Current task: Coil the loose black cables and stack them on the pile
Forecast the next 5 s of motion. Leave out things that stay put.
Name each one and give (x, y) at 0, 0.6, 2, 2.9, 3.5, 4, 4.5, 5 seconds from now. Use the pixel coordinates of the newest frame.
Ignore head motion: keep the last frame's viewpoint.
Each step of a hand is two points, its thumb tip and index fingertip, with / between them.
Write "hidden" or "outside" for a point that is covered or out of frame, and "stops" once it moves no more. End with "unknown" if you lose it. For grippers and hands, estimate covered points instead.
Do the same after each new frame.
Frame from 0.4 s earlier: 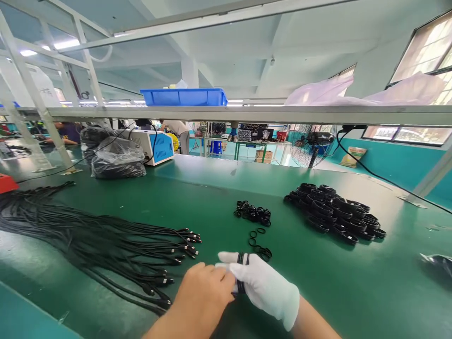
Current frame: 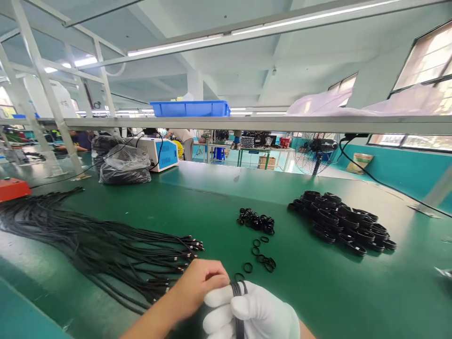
black cable: (238, 303) (242, 278) (244, 299) (247, 319) (232, 313) (230, 298) (229, 303) (229, 304)
left hand: (225, 282)/(224, 292) (226, 301)/(226, 307) (242, 305)/(235, 297) (233, 310)/(251, 302) (223, 292)/(241, 301) (222, 284)/(229, 273) (221, 285)/(228, 286) (221, 286)/(227, 291)
right hand: (237, 308)/(218, 302) (232, 269)/(225, 261) (245, 332)/(235, 335) (241, 333)/(223, 326) outside/(219, 267) (217, 321)/(209, 305) (215, 327)/(209, 322) (218, 336)/(212, 328)

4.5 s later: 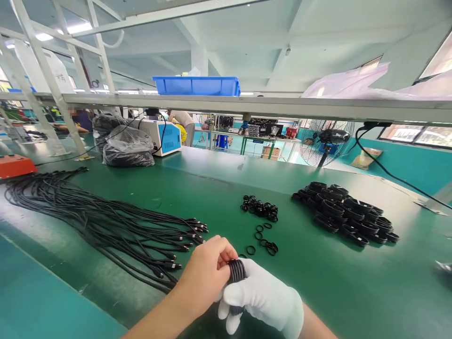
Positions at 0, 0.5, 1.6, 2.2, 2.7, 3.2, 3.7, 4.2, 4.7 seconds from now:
black cable: (237, 281) (236, 282) (279, 244) (252, 255) (248, 264) (240, 267) (254, 268) (253, 266) (243, 276)
small black elastic band: (242, 257) (242, 257) (248, 255) (241, 261) (239, 266) (236, 268) (245, 281) hidden hidden
left hand: (228, 264)/(235, 265) (228, 265)/(233, 270) (243, 258)/(245, 260) (237, 260)/(234, 268) (233, 278)/(239, 262) (230, 277)/(226, 286) (228, 294)/(240, 308) (245, 264)/(240, 259) (227, 257)/(247, 257)
right hand: (225, 301)/(217, 296) (225, 309)/(220, 301) (269, 236)/(265, 233) (245, 266)/(245, 254) (238, 286)/(227, 252) (235, 287)/(228, 257) (252, 306)/(238, 267) (252, 290)/(241, 261) (245, 250)/(228, 277)

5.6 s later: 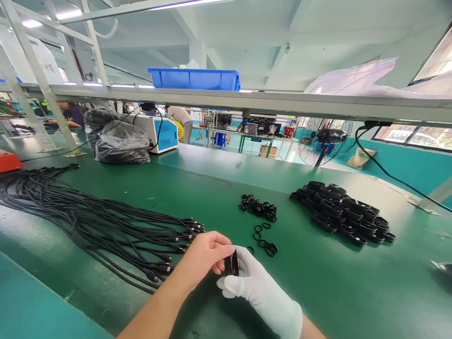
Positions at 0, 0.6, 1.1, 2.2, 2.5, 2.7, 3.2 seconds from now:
left hand: (233, 245)/(230, 247) (236, 266)/(230, 272) (234, 269)/(230, 274) (217, 260)/(231, 249) (218, 258)/(230, 258) (218, 257)/(227, 254) (227, 267)/(232, 279)
right hand: (226, 279)/(222, 257) (230, 286)/(225, 267) (228, 290)/(226, 266) (226, 290)/(221, 266) (228, 290)/(221, 264) (230, 284)/(225, 263) (235, 279)/(226, 265)

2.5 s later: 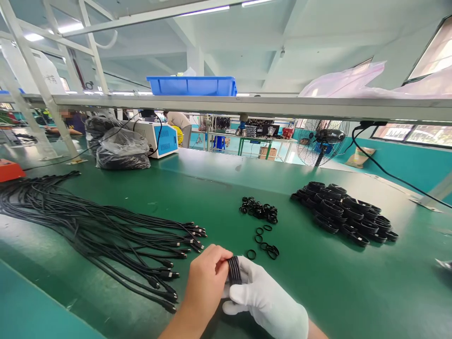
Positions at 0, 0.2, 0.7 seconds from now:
left hand: (220, 261)/(232, 261) (219, 260)/(228, 257) (228, 270)/(233, 282)
right hand: (230, 293)/(223, 266) (231, 286)/(226, 266) (237, 281)/(228, 268)

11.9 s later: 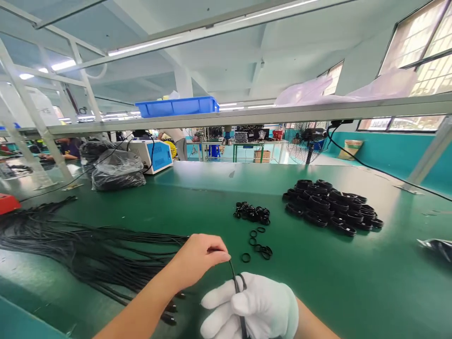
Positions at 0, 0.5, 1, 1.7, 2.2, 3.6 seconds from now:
black cable: (238, 292) (245, 269) (247, 282) (229, 315) (238, 274) (219, 307)
left hand: (226, 254)/(223, 266) (222, 298)/(224, 311) (214, 272)/(219, 284) (220, 298)/(216, 296) (214, 299)/(218, 312) (180, 292)/(195, 279)
right hand: (242, 302)/(211, 296) (246, 251)/(234, 247) (254, 275)/(233, 265) (227, 327)/(203, 329) (234, 255)/(225, 248) (226, 321)/outside

